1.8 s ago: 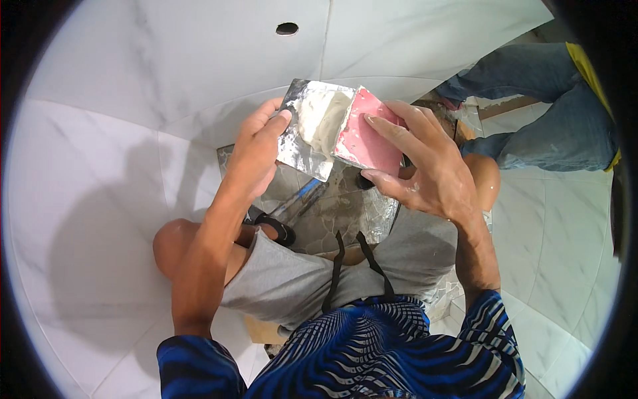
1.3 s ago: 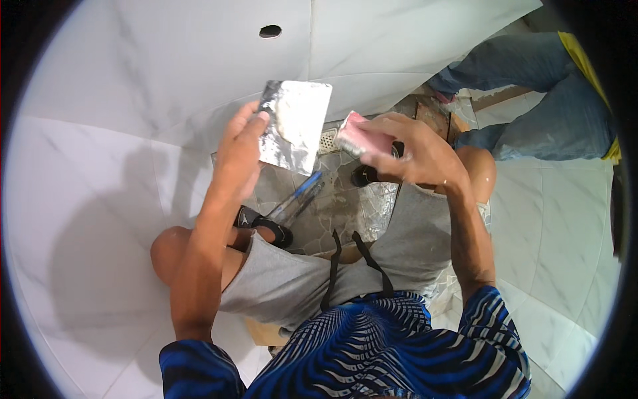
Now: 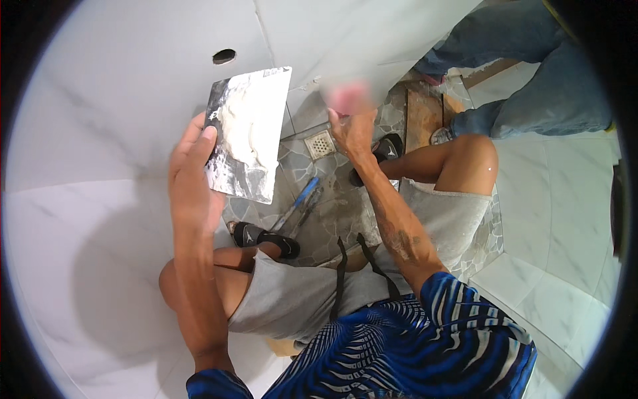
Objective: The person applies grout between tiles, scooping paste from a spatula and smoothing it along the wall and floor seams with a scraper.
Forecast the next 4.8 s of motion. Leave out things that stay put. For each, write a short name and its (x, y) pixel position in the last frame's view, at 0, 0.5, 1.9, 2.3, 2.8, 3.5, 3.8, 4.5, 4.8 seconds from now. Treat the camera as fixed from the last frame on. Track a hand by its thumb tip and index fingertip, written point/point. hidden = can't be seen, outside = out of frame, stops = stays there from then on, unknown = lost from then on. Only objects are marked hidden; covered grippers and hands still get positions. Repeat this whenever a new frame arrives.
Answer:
small pink scraper: (347, 98) (362, 84) (386, 67) (293, 89) (410, 73) (390, 70) (391, 76) (410, 67) (409, 67)
right hand: (329, 110)/(353, 89) (349, 89)/(374, 71) (379, 65)/(387, 63) (289, 95)/(297, 96) (393, 75)/(420, 65) (373, 77)/(398, 61) (376, 78)/(392, 67) (415, 62)/(402, 63) (416, 58)/(405, 62)

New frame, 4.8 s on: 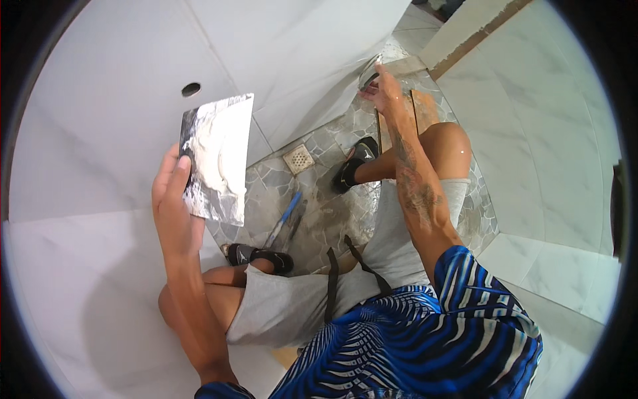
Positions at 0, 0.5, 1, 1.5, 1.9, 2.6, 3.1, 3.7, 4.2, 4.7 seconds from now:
wide metal spatula with white grout: (215, 160) (203, 145) (207, 145) (206, 152) (206, 143) (182, 144) (165, 165) (164, 159) (158, 167) (179, 160)
small pink scraper: (370, 75) (301, 95) (344, 92) (360, 68) (245, 135) (293, 142) (282, 133) (277, 111) (258, 133) (274, 151)
left hand: (183, 159)/(196, 139) (169, 148)/(181, 126) (170, 151)/(181, 131) (167, 153)/(181, 131) (172, 145)/(183, 125) (153, 150)/(163, 127) (137, 171)/(145, 147) (129, 167)/(143, 139) (126, 175)/(138, 147) (137, 162)/(150, 138)
right hand: (375, 65)/(366, 71) (294, 96)/(300, 92) (340, 97)/(338, 96) (354, 78)/(356, 72) (251, 139)/(247, 123) (317, 131)/(297, 135) (286, 136)/(283, 133) (264, 121)/(277, 109) (251, 136)/(261, 124) (268, 157)/(267, 151)

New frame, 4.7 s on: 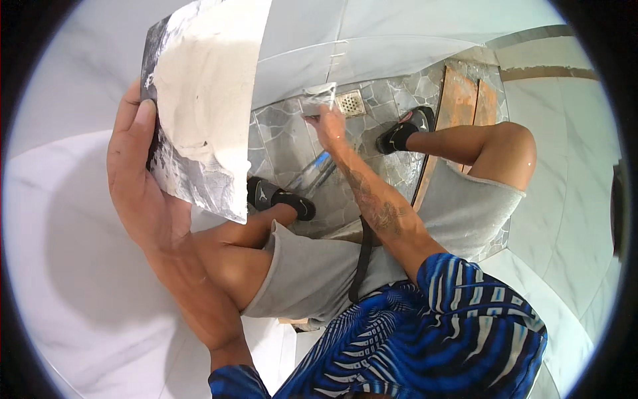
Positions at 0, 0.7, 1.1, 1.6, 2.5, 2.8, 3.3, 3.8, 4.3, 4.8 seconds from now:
wide metal spatula with white grout: (202, 105) (254, 114) (286, 107) (283, 120) (157, 127) (131, 142) (144, 136) (153, 141) (152, 136) (154, 135)
small pink scraper: (319, 100) (381, 100) (371, 110) (347, 127) (386, 107) (358, 113) (336, 85) (322, 93) (332, 69) (321, 92)
left hand: (138, 110)/(163, 74) (204, 103)/(224, 77) (245, 99)/(262, 80) (241, 111)/(258, 88) (112, 130)/(135, 91) (88, 154)/(102, 110) (104, 151)/(126, 103) (98, 159)/(120, 111) (102, 155)/(127, 104) (105, 152)/(125, 108)
right hand: (310, 105)/(311, 98) (405, 101)/(378, 90) (420, 141)/(388, 112) (398, 164)/(369, 133) (436, 114)/(378, 92) (378, 122)/(351, 107) (323, 92)/(340, 83) (309, 98)/(323, 84) (314, 76)/(328, 70) (310, 103)/(321, 92)

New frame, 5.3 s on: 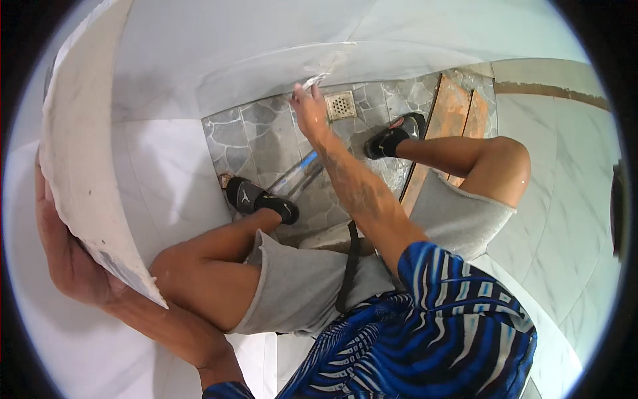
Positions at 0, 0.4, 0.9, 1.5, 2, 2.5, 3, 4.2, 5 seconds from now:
wide metal spatula with white grout: (85, 155) (74, 163) (67, 173) (77, 182) (86, 186) (117, 172) (135, 145) (202, 122) (271, 117)
small pink scraper: (311, 85) (301, 101) (314, 103) (321, 95) (311, 106) (318, 98) (324, 80) (396, 90) (366, 111)
left hand: (42, 197)/(57, 133) (40, 209)/(52, 145) (44, 224)/(51, 162) (44, 230)/(50, 170) (48, 223)/(57, 165) (51, 207)/(64, 150) (70, 170)/(94, 112) (149, 123)/(172, 86) (214, 126)/(234, 86)
right hand: (298, 88)/(307, 80) (297, 107)/(309, 93) (308, 102)/(306, 107) (304, 101)/(309, 112) (314, 105)/(311, 107) (325, 95)/(321, 96) (334, 76)/(330, 75) (415, 108)/(407, 85) (393, 146)/(379, 115)

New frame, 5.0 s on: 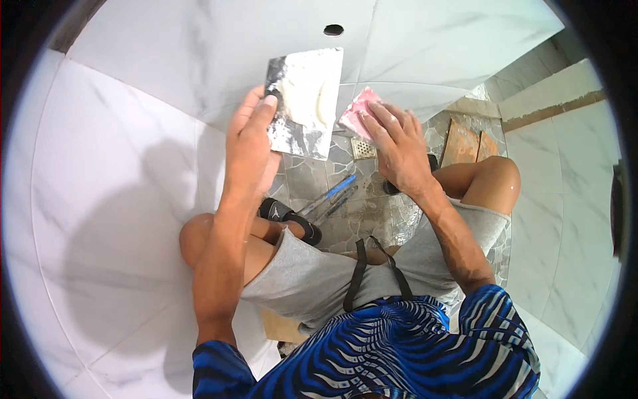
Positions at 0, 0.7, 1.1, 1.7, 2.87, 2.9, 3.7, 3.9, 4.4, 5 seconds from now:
wide metal spatula with white grout: (303, 102) (279, 100) (305, 101) (327, 119) (329, 121) stops
small pink scraper: (363, 115) (356, 98) (439, 83) (429, 98) (423, 100) (423, 100) (373, 119) (376, 108) (379, 103) (376, 109)
left hand: (274, 99)/(286, 85) (246, 95)/(260, 77) (272, 90)/(290, 78) (299, 106)/(312, 94) (299, 106)/(312, 96) (301, 106)/(314, 96) (306, 108)/(319, 98) stops
right hand: (385, 142)/(369, 114) (368, 97)/(362, 96) (456, 94)/(444, 79) (446, 120)/(432, 89) (443, 121)/(430, 93) (445, 123)/(429, 93) (411, 133)/(377, 119) (414, 136)/(380, 104) (415, 116)/(382, 98) (420, 123)/(387, 106)

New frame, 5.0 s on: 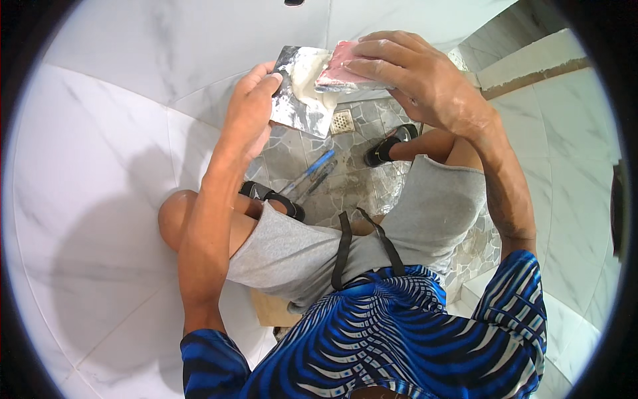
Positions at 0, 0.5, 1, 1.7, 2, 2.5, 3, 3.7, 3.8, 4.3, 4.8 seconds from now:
wide metal spatula with white grout: (302, 90) (308, 95) (304, 52) (355, 96) (366, 123) (357, 114) (360, 111) (372, 107) (370, 106) (369, 111) (375, 112)
small pink scraper: (347, 68) (354, 90) (415, 103) (381, 123) (375, 113) (376, 113) (375, 104) (361, 110) (357, 108) (375, 114) (384, 111)
left hand: (278, 74)/(292, 66) (280, 86)/(296, 82) (278, 42)/(290, 31) (343, 70)/(347, 67) (354, 98)/(354, 97) (348, 90)/(348, 91) (353, 85)/(349, 88) (362, 82)/(358, 86) (358, 80)/(357, 83) (353, 82)/(356, 83) (359, 85)/(363, 88)
right hand: (394, 79)/(358, 62) (387, 93)/(360, 84) (430, 109)/(415, 98) (382, 125)/(379, 124) (377, 114)/(373, 117) (379, 113)/(375, 116) (378, 98)/(374, 104) (363, 109)/(358, 114) (361, 107)/(356, 110) (377, 113)/(377, 122) (387, 101)/(390, 103)

